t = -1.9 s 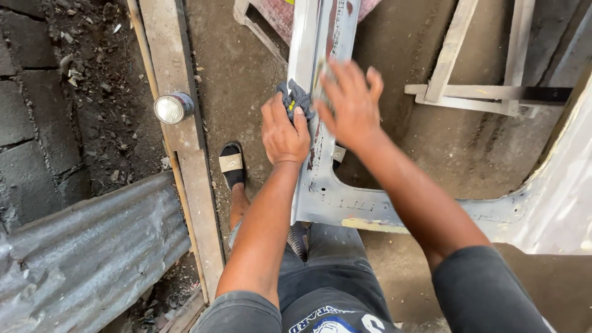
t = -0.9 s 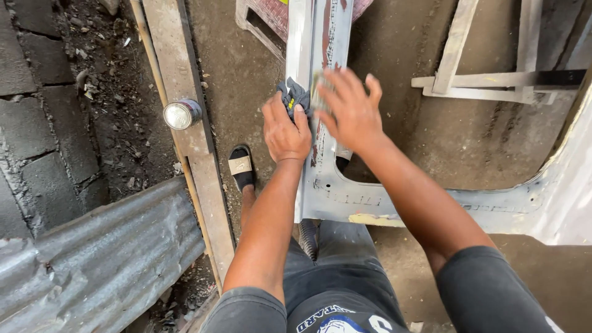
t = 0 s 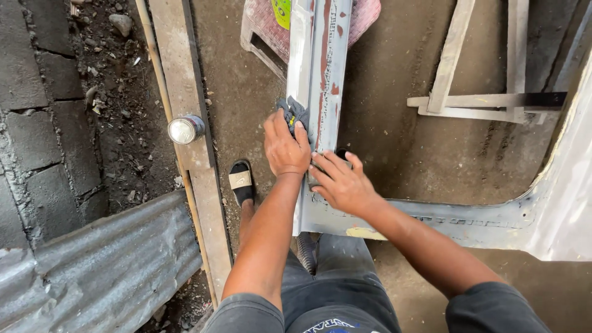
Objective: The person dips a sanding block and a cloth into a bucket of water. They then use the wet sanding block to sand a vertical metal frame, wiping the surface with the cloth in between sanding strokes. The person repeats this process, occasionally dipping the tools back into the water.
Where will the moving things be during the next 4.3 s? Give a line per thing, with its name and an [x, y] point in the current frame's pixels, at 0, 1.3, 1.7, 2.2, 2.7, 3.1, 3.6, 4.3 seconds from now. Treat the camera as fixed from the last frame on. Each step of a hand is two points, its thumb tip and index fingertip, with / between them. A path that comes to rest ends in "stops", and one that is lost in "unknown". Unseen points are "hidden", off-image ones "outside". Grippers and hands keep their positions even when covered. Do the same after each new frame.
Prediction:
grey and yellow cloth: [293, 115] [293, 114] [294, 115] [294, 115] [293, 114] [294, 115] [294, 116] [330, 119]
grey sanding block with yellow edge: [317, 176] [318, 162] [317, 127] [320, 79] [322, 65] [319, 169] [319, 166] [331, 190]
left hand: [299, 123]/[281, 109] [298, 124]/[280, 109] [298, 124]/[280, 110] [298, 124]/[280, 110] [297, 124]/[280, 109] [298, 123]/[280, 109] [298, 125]/[281, 109] [336, 159]/[336, 129]
right hand: [315, 189]/[313, 169] [316, 177]/[314, 156] [317, 147]/[315, 123] [315, 103]/[319, 78] [317, 83]/[322, 57] [318, 184]/[315, 163] [317, 179]/[317, 158] [324, 200]/[327, 180]

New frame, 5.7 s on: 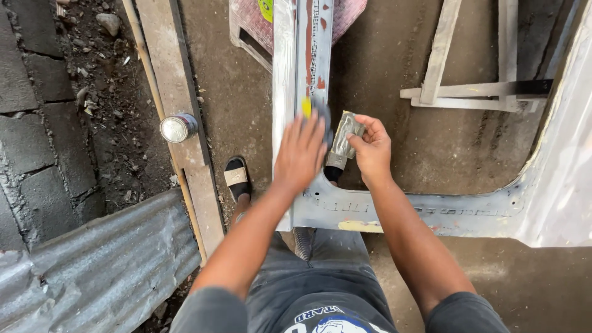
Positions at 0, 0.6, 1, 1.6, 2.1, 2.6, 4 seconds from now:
grey and yellow cloth: [314, 113] [275, 121] stops
grey sanding block with yellow edge: [347, 135] [315, 145] [307, 103] [305, 83] [303, 82] [303, 93] [303, 148]
left hand: [324, 146]/[321, 121] [279, 123]/[266, 118] stops
right hand: [348, 135]/[356, 119] [313, 147]/[320, 128] [303, 109]/[308, 90] [303, 88]/[301, 72] [303, 89]/[301, 75] [302, 93]/[301, 81] [308, 147]/[303, 139]

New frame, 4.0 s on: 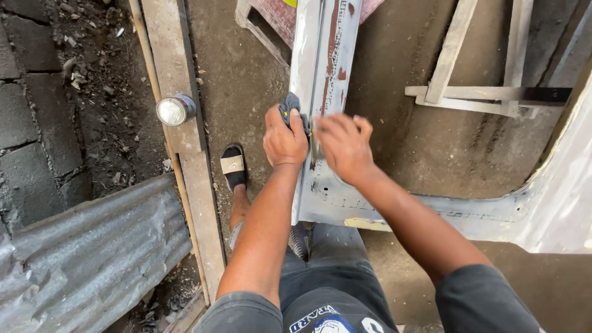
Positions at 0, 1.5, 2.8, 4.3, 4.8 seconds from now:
grey sanding block with yellow edge: [318, 141] [328, 87] [328, 70] [327, 74] [322, 114]
right hand: [323, 139]/[318, 131] [329, 102]/[330, 80] [324, 93]/[328, 67] [324, 94]/[327, 68] [325, 129]/[322, 105]

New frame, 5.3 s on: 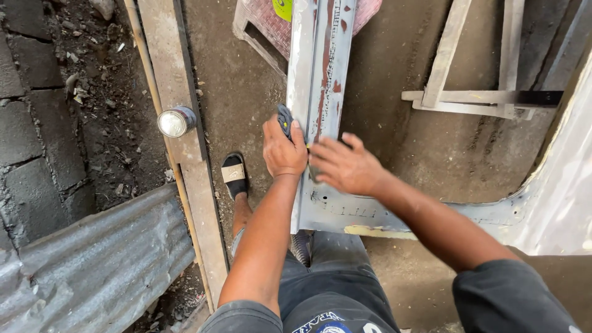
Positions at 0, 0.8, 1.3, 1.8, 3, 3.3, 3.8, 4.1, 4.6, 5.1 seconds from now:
grey and yellow cloth: [285, 119] [282, 120] [282, 119] [283, 118] [283, 121] [282, 120] [283, 119] [285, 120] [282, 117] [302, 146]
grey sanding block with yellow edge: [316, 163] [327, 72] [320, 114] [317, 151] [314, 152] [324, 64] [329, 43] [315, 170] [320, 122] [336, 163]
left hand: [296, 123]/[279, 114] [296, 122]/[280, 114] [297, 122]/[280, 113] [297, 122]/[281, 113] [296, 121]/[279, 114] [297, 123]/[282, 115] [297, 122]/[280, 114] [296, 121]/[281, 112] [297, 122]/[280, 111] [323, 177]/[319, 151]
right hand: [318, 177]/[313, 157] [324, 88]/[328, 62] [320, 128]/[319, 103] [319, 165]/[317, 144] [318, 163]/[315, 146] [324, 84]/[325, 55] [325, 65]/[329, 36] [317, 185]/[312, 166] [318, 131]/[319, 108] [328, 177]/[333, 150]

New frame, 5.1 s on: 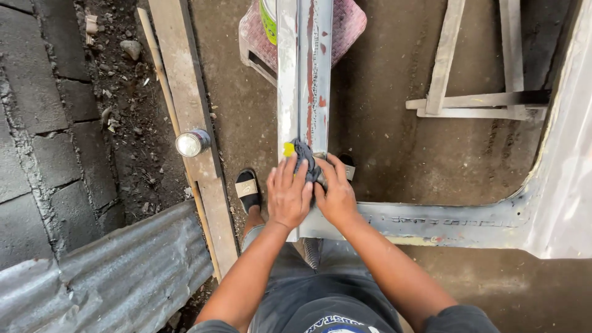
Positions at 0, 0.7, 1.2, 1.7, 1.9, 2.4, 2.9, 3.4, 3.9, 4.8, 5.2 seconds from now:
grey and yellow cloth: [302, 159] [316, 73] [302, 156] [326, 167] [355, 206] outside outside outside outside [344, 330] outside
grey sanding block with yellow edge: [323, 172] [332, 161] [344, 150] [360, 244] [399, 321] outside outside outside outside outside outside
left hand: [311, 185]/[305, 162] [334, 106]/[328, 72] [313, 192]/[319, 172] [349, 217]/[370, 209] [401, 295]/[419, 288] outside outside outside outside outside outside
right hand: [317, 185]/[319, 160] [332, 162]/[343, 146] [346, 149]/[355, 123] [366, 244]/[368, 218] [408, 323]/[417, 305] outside outside outside outside [357, 326]/[353, 320] outside

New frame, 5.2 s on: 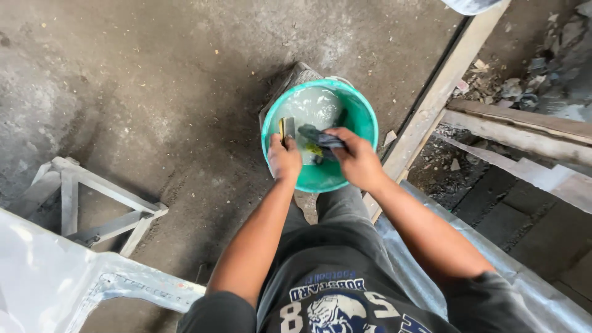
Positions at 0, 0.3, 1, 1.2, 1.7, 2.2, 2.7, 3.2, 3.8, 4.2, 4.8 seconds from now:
grey and yellow cloth: [319, 141] [342, 135] [331, 136] [335, 128] [318, 126] [352, 136] [339, 125] [332, 139] [249, 282] outside outside
grey sanding block with yellow edge: [287, 131] [308, 126] [315, 133] [315, 134] [287, 146] [301, 119] [323, 126] [311, 144] [243, 301] outside outside
left hand: [290, 136]/[286, 140] [314, 130]/[315, 132] [317, 139]/[316, 143] [322, 141]/[319, 148] [289, 150]/[288, 154] [304, 125]/[303, 128] [324, 137]/[318, 139] [317, 153]/[305, 143] [254, 300]/[246, 297] outside outside
right hand: [335, 150]/[326, 134] [367, 130]/[369, 113] [339, 125]/[333, 123] [335, 116]/[333, 121] [313, 137]/[316, 122] [414, 144]/[408, 143] [342, 105]/[337, 110] [329, 120]/[321, 118] [251, 296]/[233, 290] outside outside

